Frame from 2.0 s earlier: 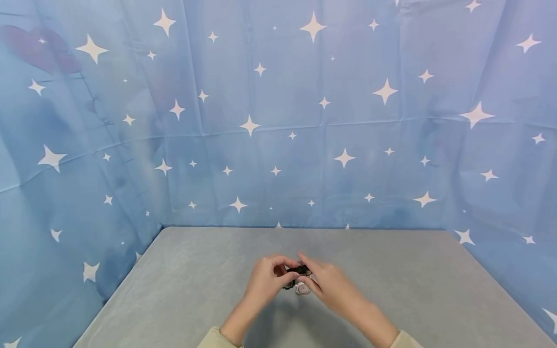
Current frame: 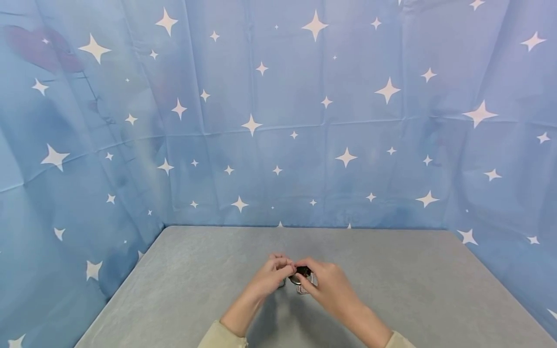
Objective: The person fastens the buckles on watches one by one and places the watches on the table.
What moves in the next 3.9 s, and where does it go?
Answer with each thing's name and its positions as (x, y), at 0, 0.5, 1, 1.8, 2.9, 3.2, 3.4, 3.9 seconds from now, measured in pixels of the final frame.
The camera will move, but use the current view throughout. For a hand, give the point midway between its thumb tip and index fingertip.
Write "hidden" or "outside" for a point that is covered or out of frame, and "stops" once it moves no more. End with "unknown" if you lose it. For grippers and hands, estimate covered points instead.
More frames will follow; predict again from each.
black wristwatch: (300, 274) (301, 272) (301, 272) (301, 273) (298, 275) (299, 277) (297, 276) (291, 267)
left hand: (301, 271) (294, 269) (302, 271) (302, 270) (300, 270) (304, 270) (304, 268) (293, 260)
right hand: (303, 272) (307, 271) (309, 267) (307, 267) (309, 270) (307, 270) (308, 268) (310, 256)

